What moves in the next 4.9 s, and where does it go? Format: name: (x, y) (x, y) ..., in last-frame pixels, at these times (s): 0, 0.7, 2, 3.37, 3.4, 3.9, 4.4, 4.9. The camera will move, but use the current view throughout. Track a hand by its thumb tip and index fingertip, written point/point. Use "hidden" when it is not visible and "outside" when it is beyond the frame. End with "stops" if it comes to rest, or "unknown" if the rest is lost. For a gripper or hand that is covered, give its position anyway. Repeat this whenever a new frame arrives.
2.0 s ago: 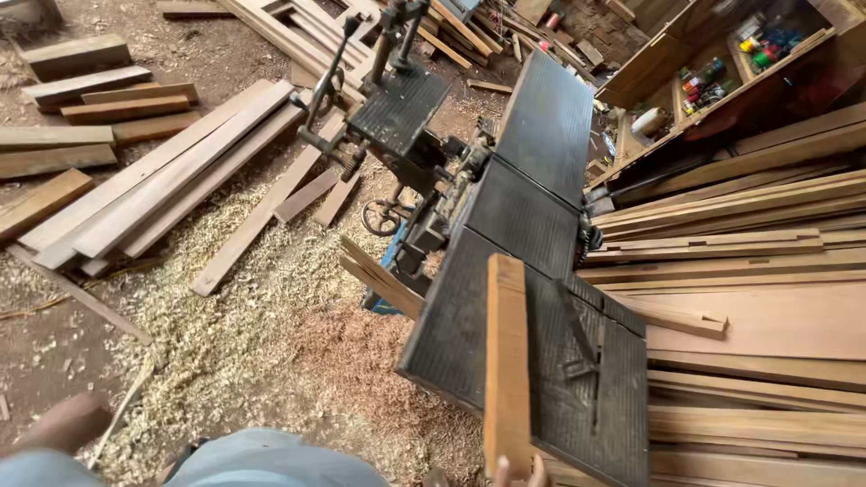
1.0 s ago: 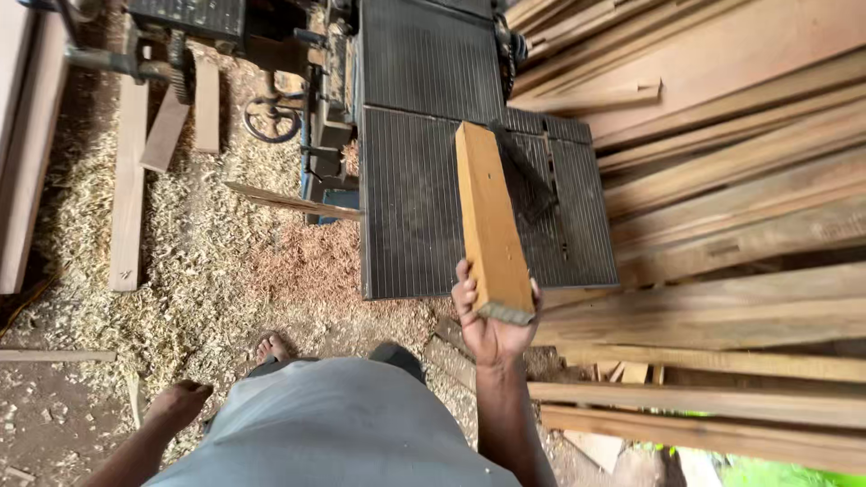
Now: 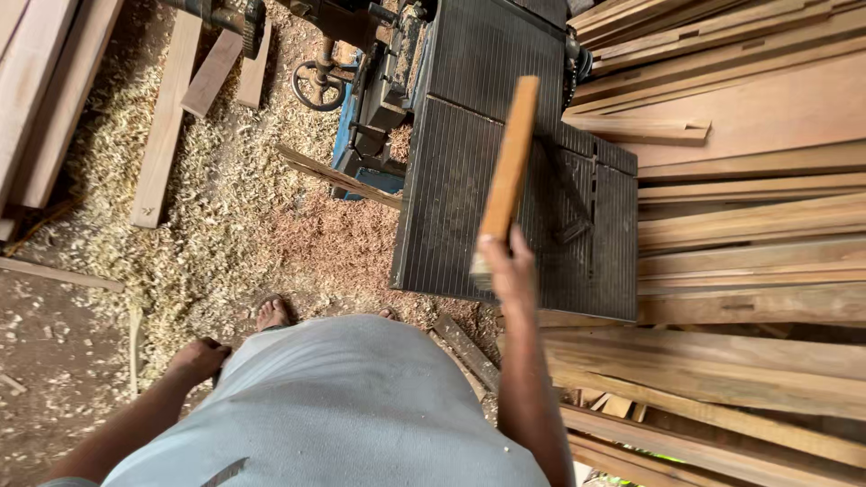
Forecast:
short orange-brown wooden plank: (509, 173) (498, 158) (486, 164) (490, 195) (492, 198) (499, 212) (494, 175) (499, 126)
left hand: (236, 344)/(226, 352) (228, 333)/(220, 340) (239, 353)/(225, 359) (485, 242)/(459, 203) (483, 238)/(459, 206) (463, 263)/(457, 241) (462, 262)/(459, 248) (467, 270)/(467, 251)
right hand: (485, 238)/(508, 225) (465, 232)/(509, 222) (445, 226)/(497, 199) (507, 264)/(517, 245) (507, 265)/(517, 247) (472, 257)/(514, 235) (473, 222)/(506, 187) (488, 164)/(515, 135)

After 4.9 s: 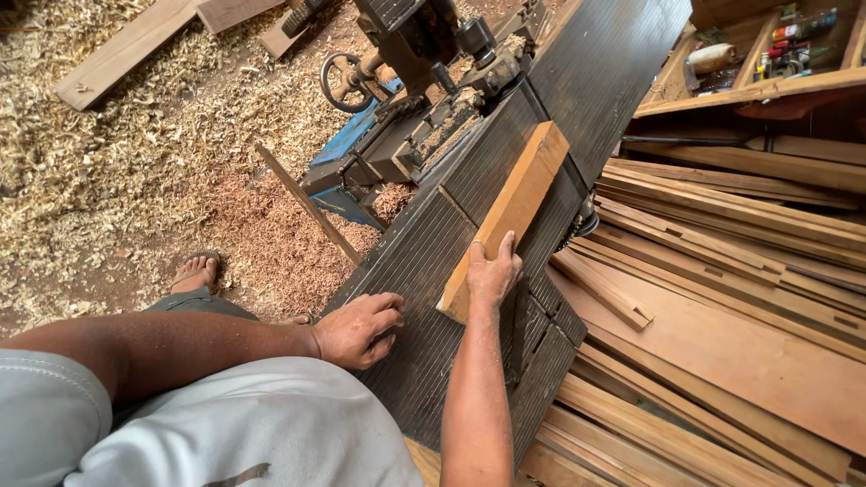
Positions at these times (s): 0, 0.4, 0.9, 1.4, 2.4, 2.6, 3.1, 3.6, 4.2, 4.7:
short orange-brown wooden plank: (507, 216) (521, 204) (512, 229) (525, 210) (525, 256) (493, 265) (506, 235) (539, 196) (564, 163) (503, 248)
left hand: (387, 341)/(400, 323) (381, 351)/(394, 337) (379, 355)/(391, 342) (382, 361)/(392, 352) (379, 360)/(386, 346) (383, 356)/(388, 348) (380, 357)/(387, 351) (382, 359)/(390, 342) (377, 365)/(381, 354) (385, 351)/(390, 343)
right hand: (475, 243)/(515, 233) (491, 232)/(529, 221) (483, 255)/(517, 246) (495, 240)/(531, 229) (516, 288)/(527, 276) (464, 296)/(505, 279) (488, 241)/(517, 238) (522, 202)/(552, 200) (550, 170)/(578, 167) (486, 259)/(516, 251)

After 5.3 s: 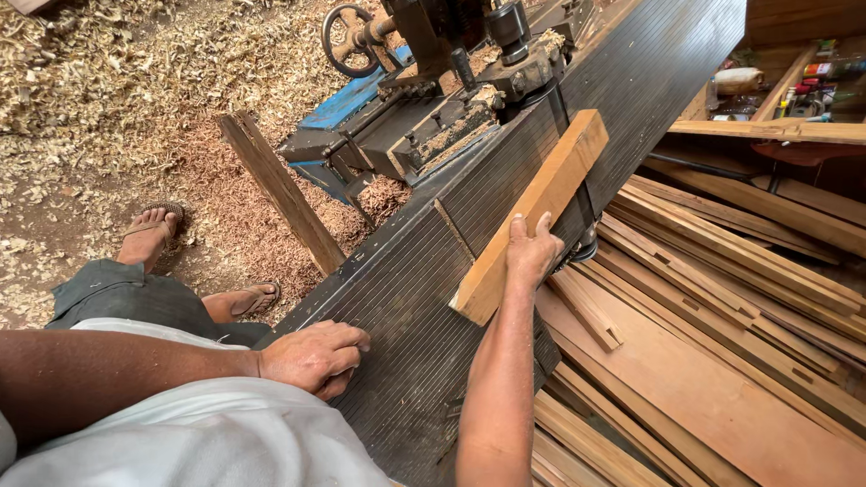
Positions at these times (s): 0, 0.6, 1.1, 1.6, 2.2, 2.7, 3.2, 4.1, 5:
short orange-brown wooden plank: (534, 214) (564, 186) (478, 257) (481, 255) (473, 232) (509, 202) (554, 156) (594, 125) (542, 270)
left hand: (334, 385)/(344, 371) (335, 365)/(352, 359) (353, 348)/(374, 329) (353, 344)/(369, 329) (351, 318)/(365, 306) (371, 339)/(380, 322) (360, 347)/(375, 331) (339, 326)/(344, 317) (388, 272)/(405, 240)
right hand: (516, 217)/(550, 217) (581, 190)/(573, 190) (463, 263)/(497, 258) (450, 260)/(492, 245) (465, 240)/(495, 222) (495, 200)/(525, 186) (544, 151)/(571, 142) (596, 109)/(617, 104) (538, 282)/(518, 256)

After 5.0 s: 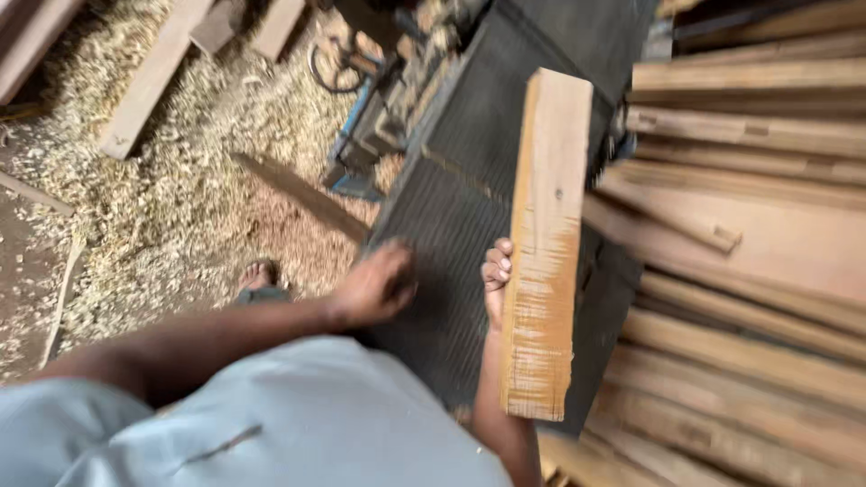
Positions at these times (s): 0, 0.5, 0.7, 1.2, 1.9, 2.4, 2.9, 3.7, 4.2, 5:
short orange-brown wooden plank: (548, 241) (582, 481) (489, 343) (457, 292) (497, 199) (540, 117) (553, 101) (573, 87) (585, 58) (508, 361)
left hand: (407, 291)/(409, 258) (454, 410)/(477, 375) (468, 396)/(461, 354) (416, 294)/(399, 284) (396, 304)/(397, 274) (401, 300)/(405, 270) (400, 301)/(409, 268) (394, 311)/(402, 294) (382, 325)/(390, 321) (452, 308)/(483, 269)
right hand: (548, 253)/(519, 236) (513, 454)/(499, 409) (406, 428)/(481, 403) (429, 339)/(470, 320) (483, 204)/(507, 181) (527, 119)/(548, 100) (552, 82)/(573, 65) (582, 57)/(583, 65) (575, 56)/(593, 48) (523, 361)/(488, 323)

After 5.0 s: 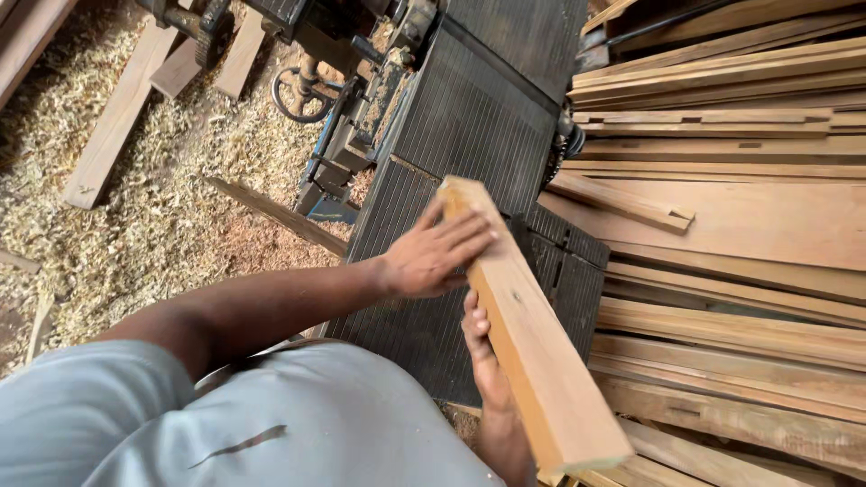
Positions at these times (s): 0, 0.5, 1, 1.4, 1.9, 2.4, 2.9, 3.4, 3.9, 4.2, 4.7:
short orange-brown wooden plank: (521, 318) (472, 295) (460, 272) (478, 221) (502, 145) (510, 111) (519, 99) (525, 89) (530, 82) (539, 46) (504, 299)
left hand: (462, 278)/(487, 236) (483, 318)/(467, 313) (418, 273)/(405, 261) (410, 265)/(405, 257) (411, 258)/(407, 246) (408, 250)/(407, 237) (408, 247)/(408, 234) (408, 244)/(409, 230) (403, 256)/(407, 244) (400, 266)/(405, 253) (435, 271)/(463, 228)
right hand: (534, 316)/(498, 288) (433, 372)/(485, 346) (442, 294)/(474, 266) (465, 227)/(486, 202) (489, 154)/(510, 134) (502, 110)/(520, 92) (515, 82)/(531, 66) unknown

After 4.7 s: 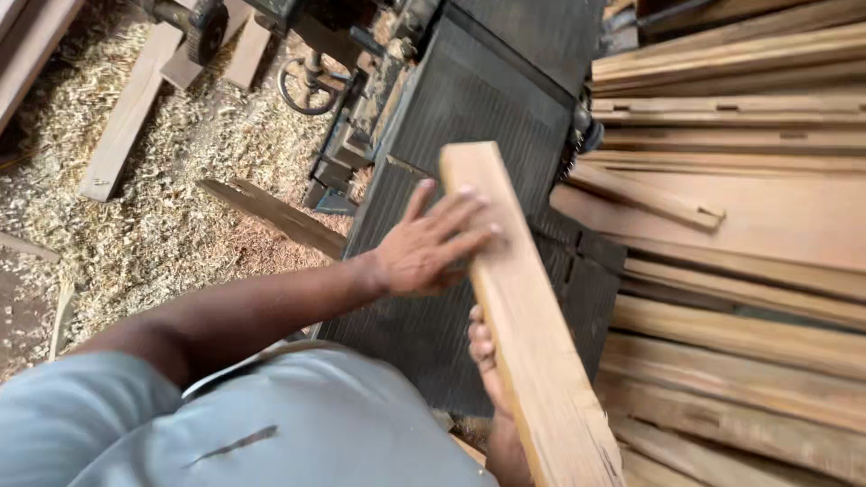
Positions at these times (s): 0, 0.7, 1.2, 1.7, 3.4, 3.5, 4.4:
short orange-brown wooden plank: (525, 314) (460, 295) (459, 260) (507, 139) hidden hidden (468, 235)
left hand: (450, 280)/(481, 235) (464, 301)/(435, 305) (400, 276)/(392, 270) (408, 270)/(402, 258) (401, 272)/(403, 255) (399, 276)/(402, 258) (374, 256)/(372, 246)
right hand: (548, 322)/(499, 294) (409, 367)/(468, 339) (433, 279)/(467, 248) (484, 159)/(513, 134) unknown

